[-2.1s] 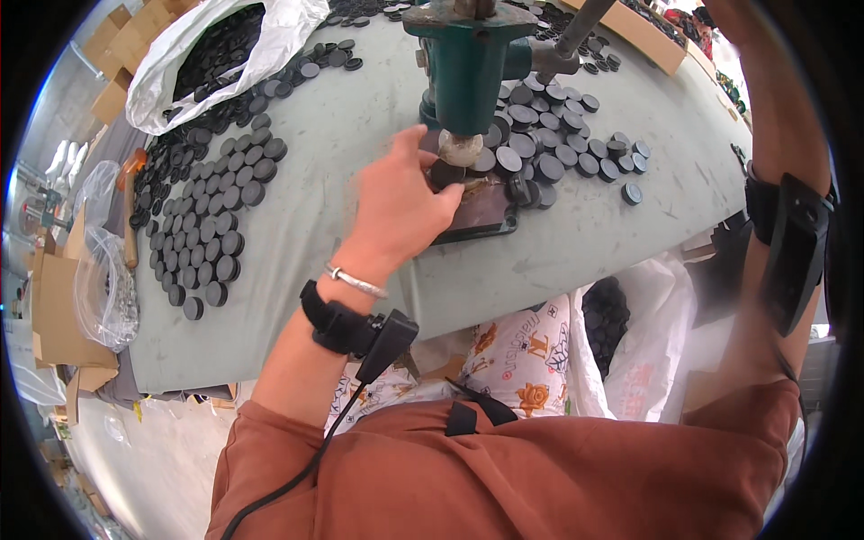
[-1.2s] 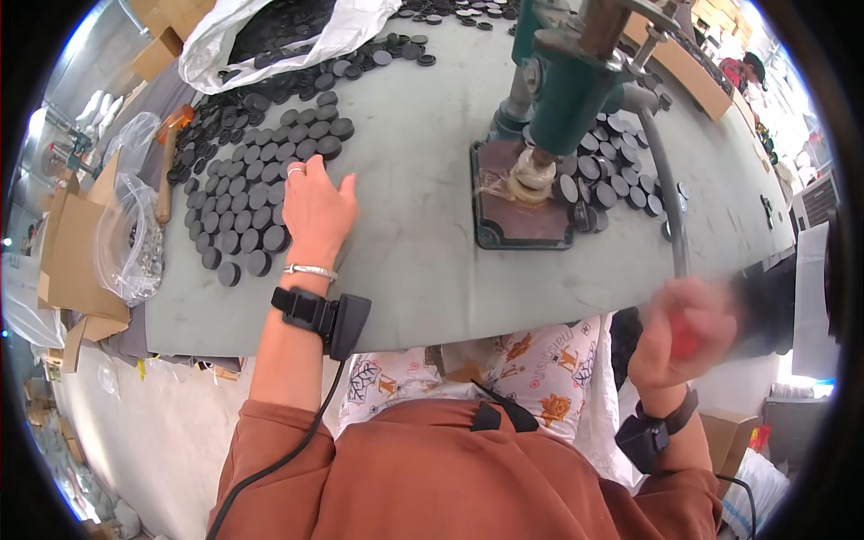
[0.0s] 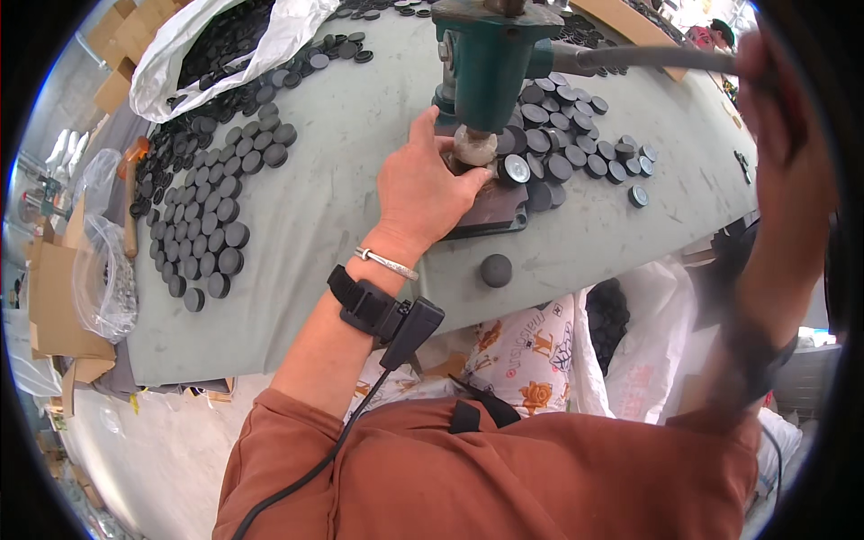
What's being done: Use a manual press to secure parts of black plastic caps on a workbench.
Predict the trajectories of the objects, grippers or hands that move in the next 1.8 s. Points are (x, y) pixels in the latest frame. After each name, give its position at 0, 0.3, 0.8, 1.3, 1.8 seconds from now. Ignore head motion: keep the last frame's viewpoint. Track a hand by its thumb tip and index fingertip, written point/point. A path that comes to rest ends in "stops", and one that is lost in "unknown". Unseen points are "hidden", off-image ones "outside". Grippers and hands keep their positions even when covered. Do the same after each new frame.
metal press lever with red knob: (622, 147) (624, 148) (670, 51) (657, 26) (690, 25)
left hand: (478, 171)/(438, 118) (460, 237)/(434, 184) (548, 233)/(557, 200) (575, 205)/(546, 127) (628, 227)/(624, 183)

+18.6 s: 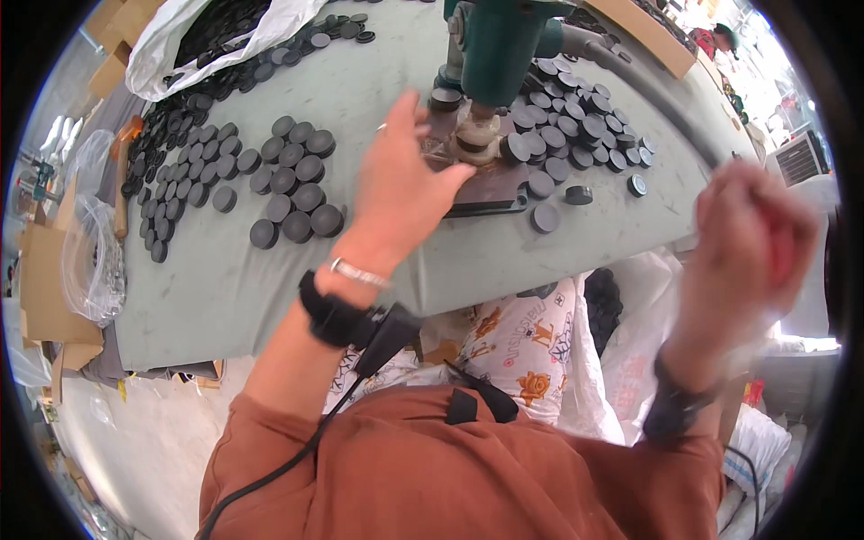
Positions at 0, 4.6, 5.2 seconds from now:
metal press lever with red knob: (655, 97) hidden outside
left hand: (470, 165)/(410, 93) (364, 172)/(346, 142) (335, 175)/(322, 147)

